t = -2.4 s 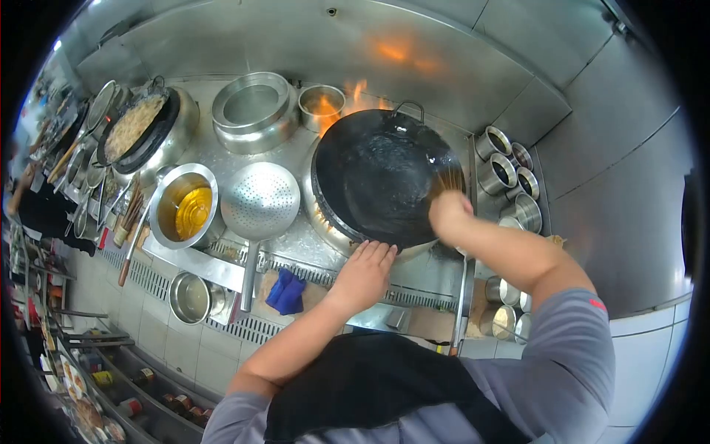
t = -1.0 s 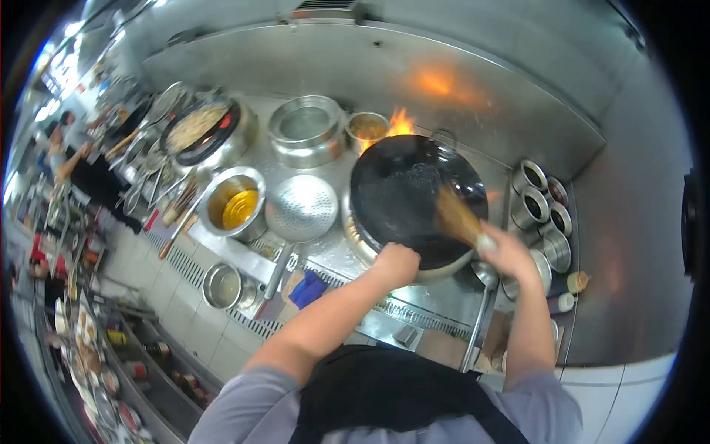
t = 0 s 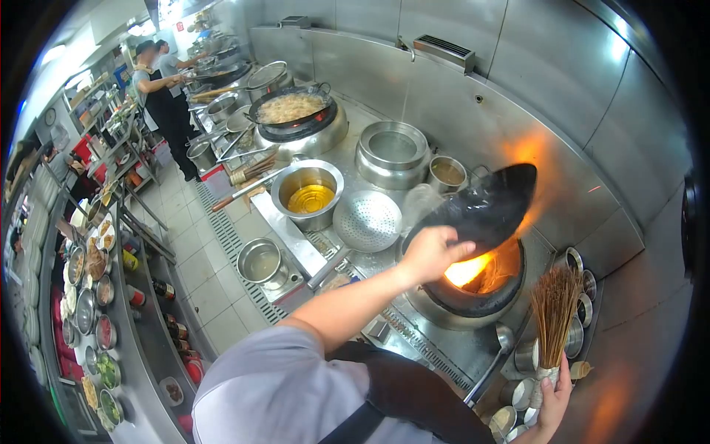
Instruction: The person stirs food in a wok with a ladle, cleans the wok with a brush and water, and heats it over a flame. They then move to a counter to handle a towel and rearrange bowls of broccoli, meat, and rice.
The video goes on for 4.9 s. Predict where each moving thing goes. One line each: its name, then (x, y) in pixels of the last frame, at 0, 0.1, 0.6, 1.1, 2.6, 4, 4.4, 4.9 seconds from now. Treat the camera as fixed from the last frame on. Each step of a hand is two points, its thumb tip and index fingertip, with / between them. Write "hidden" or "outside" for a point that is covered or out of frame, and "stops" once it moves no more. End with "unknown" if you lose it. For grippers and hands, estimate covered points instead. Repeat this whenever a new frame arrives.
black wok: (477, 213) (479, 198) (453, 259) (474, 250) (472, 254) (453, 244) stops
bamboo wok brush: (552, 331) (553, 334) (549, 299) (523, 237) (532, 260) hidden hidden hidden
left hand: (469, 248)/(454, 248) (469, 219)/(455, 225) (440, 329)/(428, 321) (453, 317)/(451, 306) (432, 323)/(452, 302) (251, 419)/(251, 407) outside/(181, 437) unknown
right hand: (544, 381)/(560, 351) (544, 378)/(559, 353) (555, 325)/(540, 315) (523, 232)/(525, 233) (540, 277)/(546, 263) (200, 421)/(183, 401) (296, 396)/(294, 378) (329, 383)/(320, 370)

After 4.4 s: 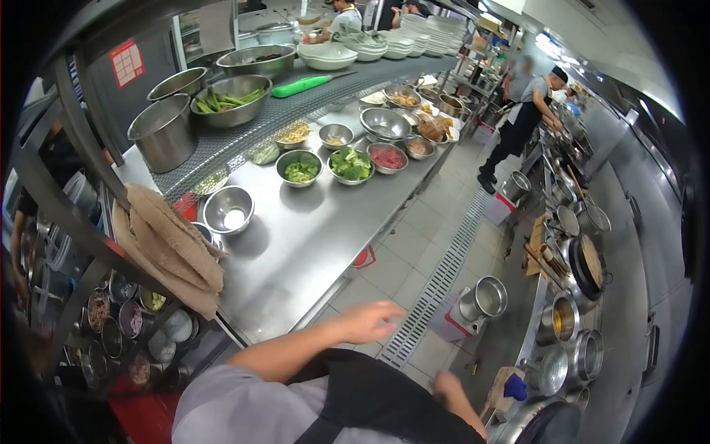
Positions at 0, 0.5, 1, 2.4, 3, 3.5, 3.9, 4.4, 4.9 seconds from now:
brown towel: (166, 246) (166, 244) (187, 281) (181, 202) stops
left hand: (391, 327)/(401, 314) (169, 228)/(128, 227) (160, 298)/(162, 281) (303, 180)/(306, 176) (299, 178)/(299, 175) (298, 174)/(298, 173) (293, 174)/(292, 174) (300, 136)/(296, 134) (312, 138)/(308, 135)
right hand: (429, 384)/(438, 374) (424, 398)/(431, 385) (445, 378)/(445, 370) (455, 334)/(456, 335) (452, 335)/(454, 334) (443, 340)/(446, 341) (442, 345)/(444, 346) (443, 353)/(446, 354) (441, 352)/(444, 352)

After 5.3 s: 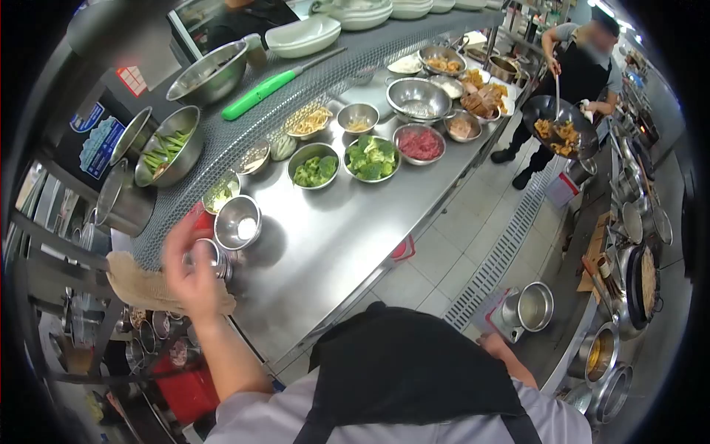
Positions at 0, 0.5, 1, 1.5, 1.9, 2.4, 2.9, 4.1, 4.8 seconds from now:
brown towel: (150, 286) (171, 298) (184, 291) (180, 320) (172, 300) (181, 283) (184, 288) (168, 284) (168, 284)
left hand: (207, 243)/(186, 224) (164, 302)/(155, 293) (182, 303)/(178, 289) (198, 361)/(195, 339) (230, 352)/(228, 339) (244, 329)/(252, 325) (242, 352)/(250, 348) (271, 345)/(278, 338) (362, 335)/(368, 329)
right hand: (477, 349)/(478, 340) (465, 354)/(465, 347) (471, 365)/(469, 360) (266, 312)/(266, 289) (201, 346)/(202, 329) (219, 332)/(225, 321) (229, 328)/(233, 318) (344, 342)/(349, 330) (441, 384)/(442, 386)

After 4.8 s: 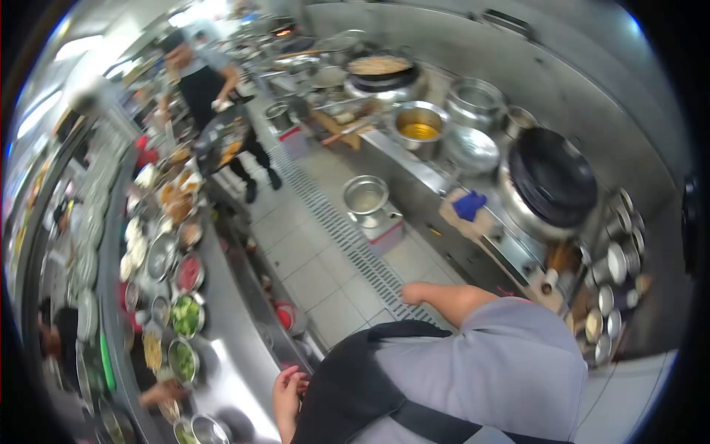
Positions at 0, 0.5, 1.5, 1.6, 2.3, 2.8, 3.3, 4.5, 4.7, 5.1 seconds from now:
black wok: (555, 175) (555, 175) (559, 171) (559, 170) (537, 170) stops
left hand: (296, 373)/(297, 367) (329, 347)/(331, 341) (368, 312)/(365, 310) (368, 303)/(364, 300) (361, 320)/(353, 319) (346, 336)/(339, 335) (281, 360)/(279, 360) outside outside outside
right hand: (403, 301)/(409, 299) (472, 343)/(481, 347) (542, 185)/(543, 186) (539, 186)/(541, 183) (445, 276)/(438, 267) (425, 263)/(419, 255) (361, 271)/(358, 264) (333, 293)/(328, 288) stops

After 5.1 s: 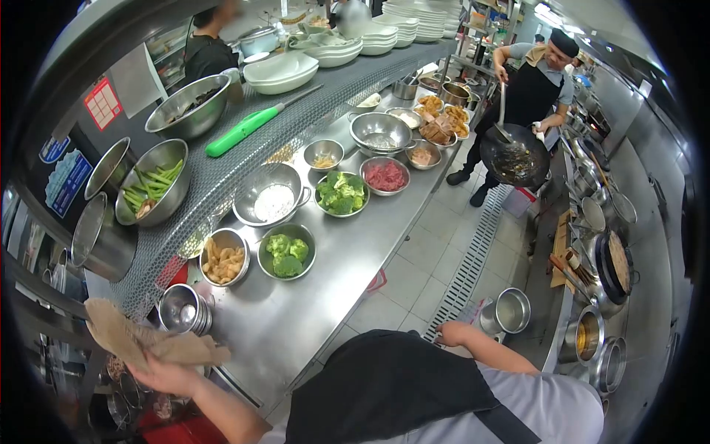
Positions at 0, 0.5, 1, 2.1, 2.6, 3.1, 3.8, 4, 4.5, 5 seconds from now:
brown towel: (150, 344) (223, 301) (173, 310) (181, 341) (155, 342) stops
steel bowl partly filled with broccoli: (286, 252) (286, 252) (286, 252) (286, 252) (286, 252) (291, 258) (302, 275) (303, 269) (308, 267) (290, 301)
steel bowl full of broccoli: (342, 194) (342, 194) (342, 194) (342, 194) (342, 194) (348, 213) (305, 247) (307, 243) (310, 232) (278, 278)
left hand: (143, 351)/(126, 355) (185, 302)/(197, 286) (185, 289)/(195, 275) (191, 319)/(192, 314) (283, 296)/(282, 299) (278, 280)/(275, 277) (286, 284)/(282, 279) (290, 279)/(286, 275) (294, 272)/(290, 271) (279, 312)/(274, 308)
right hand: (435, 341)/(437, 331) (439, 333)/(442, 326) (437, 350)/(435, 345) (382, 199)/(376, 205) (370, 223)/(352, 210) (371, 234)/(376, 224) (337, 262)/(335, 248) (343, 252)/(337, 239) (326, 222)/(311, 187) (292, 295)/(260, 271)

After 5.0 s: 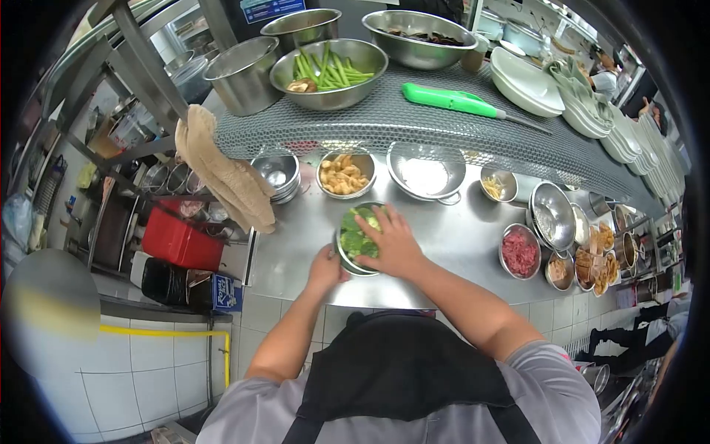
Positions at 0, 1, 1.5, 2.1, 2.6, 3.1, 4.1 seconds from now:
steel bowl partly filled with broccoli: (355, 255) (370, 240) (370, 240) (370, 240) (370, 240) (343, 238) (354, 240)
steel bowl full of broccoli: (366, 233) (389, 215) (389, 215) (389, 215) (389, 215) (359, 215) (354, 217)
steel bowl of white rice: hidden hidden hidden hidden (565, 202) (422, 252) (398, 241)
left hand: (339, 253)/(339, 246) (365, 261)/(370, 264) (354, 282)/(357, 285) (366, 282)/(368, 288) (334, 233)/(338, 239) (324, 233)/(325, 235) (353, 276)/(355, 282)
right hand: (359, 258)/(359, 217) (568, 240)/(566, 238) (579, 187)/(576, 186) (575, 186)/(572, 185) (588, 215)/(583, 214) (462, 265)/(458, 266) (581, 220)/(581, 218)

